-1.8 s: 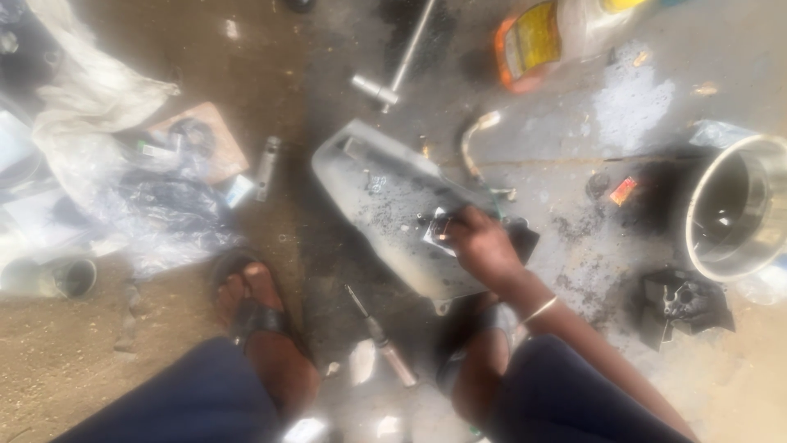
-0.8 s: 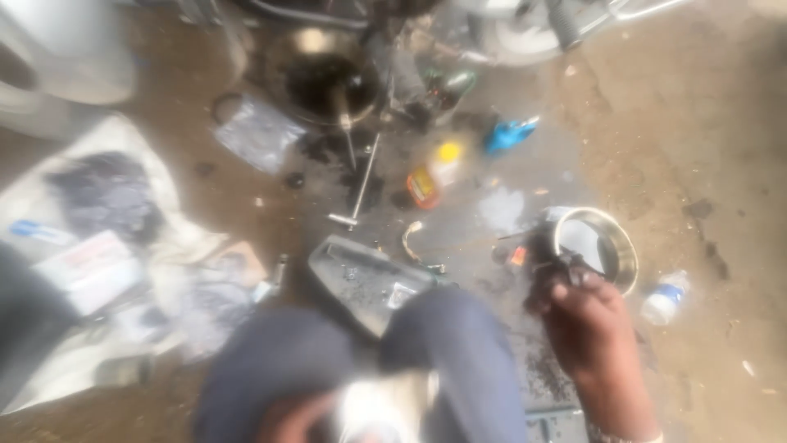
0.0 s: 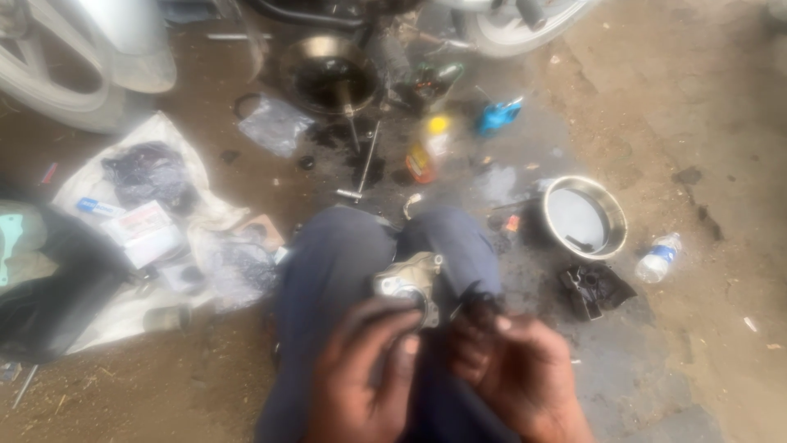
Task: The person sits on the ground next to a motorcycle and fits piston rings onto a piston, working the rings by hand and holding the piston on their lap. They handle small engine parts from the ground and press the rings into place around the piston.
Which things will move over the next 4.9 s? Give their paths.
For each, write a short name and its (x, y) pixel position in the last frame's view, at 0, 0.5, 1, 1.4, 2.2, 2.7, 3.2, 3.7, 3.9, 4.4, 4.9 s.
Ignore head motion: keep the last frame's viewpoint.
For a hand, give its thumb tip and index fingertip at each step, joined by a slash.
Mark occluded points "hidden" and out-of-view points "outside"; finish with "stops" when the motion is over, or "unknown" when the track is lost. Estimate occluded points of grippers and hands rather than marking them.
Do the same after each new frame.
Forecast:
small dark ring-shaped engine part: (480, 308) (457, 366) (423, 379) (491, 347) (452, 399) (447, 395) (453, 398) (467, 401) (465, 398) (458, 401) (460, 404)
tiny silver metal piece: hidden hidden hidden (394, 419) (410, 425) (440, 414) (470, 403) (499, 392) hidden hidden hidden
left hand: (414, 338)/(413, 311) (440, 352)/(450, 334) (379, 368)/(422, 354) (382, 374)/(425, 352) (418, 380)/(449, 370) (395, 354)/(457, 365) (422, 396)/(450, 367) (433, 399)/(460, 366) (436, 401)/(458, 365) (438, 399)/(455, 367) (440, 397)/(460, 371)
right hand: (502, 322)/(488, 322) (481, 378)/(453, 365) (433, 440)/(423, 428) (507, 385)/(487, 368) (468, 405)/(454, 406) (430, 440)/(427, 414) (518, 415)/(516, 397) (512, 411)/(507, 386) (500, 409)/(487, 388) (474, 418)/(454, 388) (470, 409)/(467, 389)

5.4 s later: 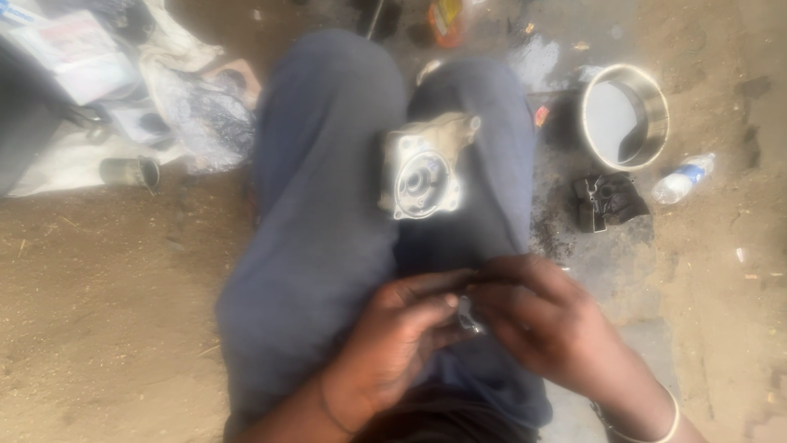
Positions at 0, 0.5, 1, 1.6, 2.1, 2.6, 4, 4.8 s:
small dark ring-shaped engine part: (469, 314) (475, 316) (474, 318) (475, 324) (478, 318) (468, 309) (470, 310) (449, 303)
left hand: (453, 297)/(477, 280) (458, 301)/(476, 279) (461, 309)/(476, 283) (467, 314)/(482, 284) (464, 307)/(481, 280) (458, 308)/(470, 280) (464, 310)/(466, 281) (400, 256)/(459, 280)
right hand: (484, 312)/(480, 297) (481, 317)/(476, 296) (481, 319)/(477, 295) (487, 324)/(474, 300) (482, 312)/(474, 296) (479, 312)/(473, 293) (475, 314)/(471, 296) (456, 322)/(438, 295)

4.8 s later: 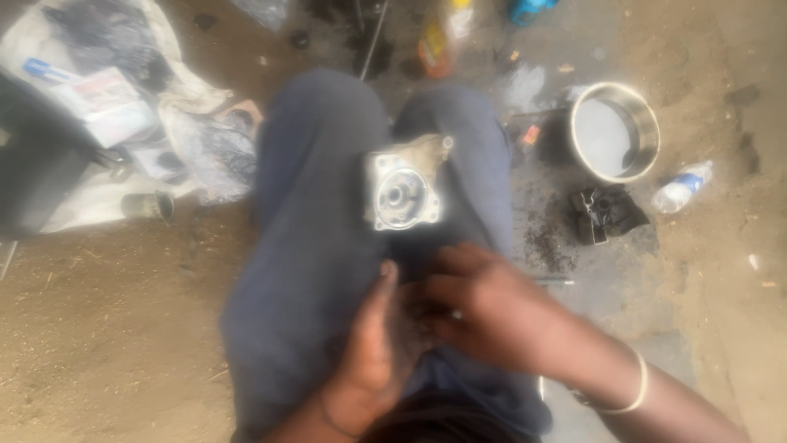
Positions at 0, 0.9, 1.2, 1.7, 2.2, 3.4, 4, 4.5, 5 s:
small dark ring-shaped engine part: (430, 310) (452, 316) (463, 314) (464, 309) (467, 310) (497, 283) (499, 219) (480, 217) (481, 225)
left hand: (384, 268)/(442, 289) (443, 315)/(446, 292) (450, 316)/(454, 292) (454, 318)/(457, 291) (456, 321)/(461, 296) (477, 295)/(483, 264) (472, 235)/(480, 202) (461, 232)/(467, 202) (455, 249)/(463, 219)
right hand: (437, 328)/(418, 303) (500, 351)/(497, 339) (489, 334)/(490, 319) (491, 330)/(489, 317) (489, 330)/(491, 319) (525, 301)/(514, 273) (521, 236)/(521, 212) (494, 231)/(495, 215) (509, 240)/(501, 220)

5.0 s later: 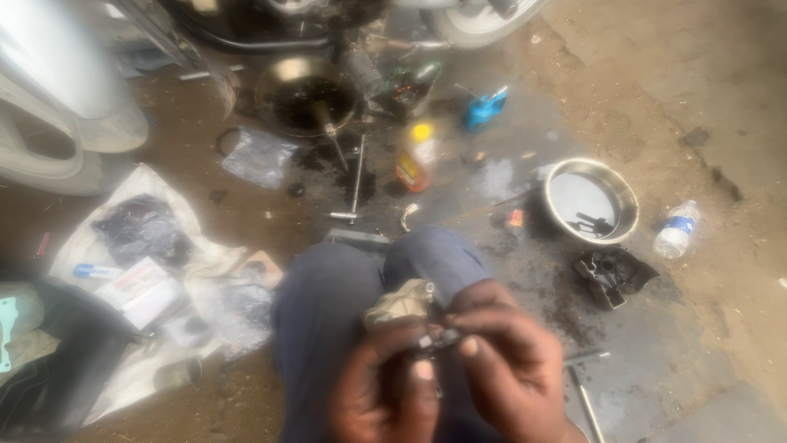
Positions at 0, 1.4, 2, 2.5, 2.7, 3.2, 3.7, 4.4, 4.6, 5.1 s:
small dark ring-shaped engine part: (438, 342) (425, 327) (425, 327) (425, 321) (421, 320) (415, 337) (417, 342) (418, 345) (419, 343) (421, 323)
left hand: (422, 370)/(421, 339) (406, 349)/(406, 317) (410, 351)/(410, 318) (410, 343)/(409, 308) (404, 336)/(405, 303) (398, 348)/(395, 309) (403, 360)/(398, 317) (401, 381)/(400, 330) (400, 374)/(399, 326) (404, 347)/(402, 313)
right hand: (466, 350)/(452, 334) (451, 348)/(438, 324) (446, 341)/(441, 332) (452, 341)/(438, 317) (448, 339)/(436, 315) (443, 355)/(439, 330) (440, 364)/(442, 340) (439, 367)/(442, 349) (441, 368)/(442, 350) (451, 348)/(439, 319)

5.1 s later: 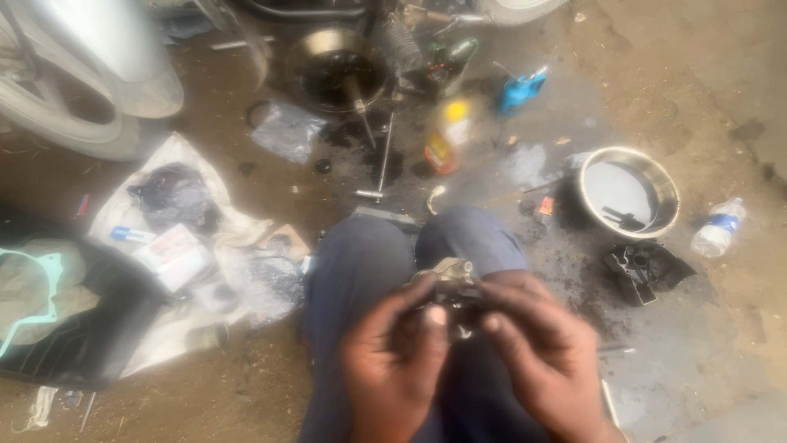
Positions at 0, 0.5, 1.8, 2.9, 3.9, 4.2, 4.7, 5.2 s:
small dark ring-shaped engine part: (459, 298) (466, 305) (432, 133) (431, 109) stops
left hand: (440, 321)/(439, 287) (456, 330)/(451, 289) (422, 122)/(433, 117) (415, 99)/(424, 99) (417, 101)/(421, 83) (420, 104)/(424, 80) (419, 101)/(422, 80) (426, 105)/(428, 80)
right hand: (488, 325)/(477, 295) (493, 324)/(486, 304) (446, 122)/(437, 117) (452, 101)/(436, 97) (448, 116)/(437, 102) (449, 118)/(443, 103) (449, 120)/(438, 100) (449, 121)/(444, 104)

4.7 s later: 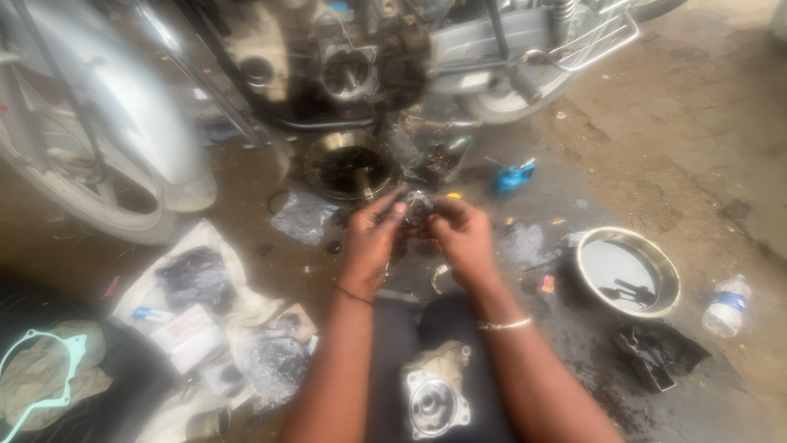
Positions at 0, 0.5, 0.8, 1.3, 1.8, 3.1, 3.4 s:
small dark ring-shaped engine part: (417, 209) (417, 212) (417, 210) (417, 212) (420, 214) outside outside
left hand: (404, 204)/(407, 186) (409, 208)/(411, 188) (405, 206)/(405, 185) (406, 207)/(407, 184) (411, 210)/(411, 187) outside/(388, 411) outside/(398, 429)
right hand: (432, 217)/(422, 202) (432, 218)/(428, 204) (434, 214)/(423, 203) (431, 208)/(422, 199) (435, 214)/(429, 203) outside outside

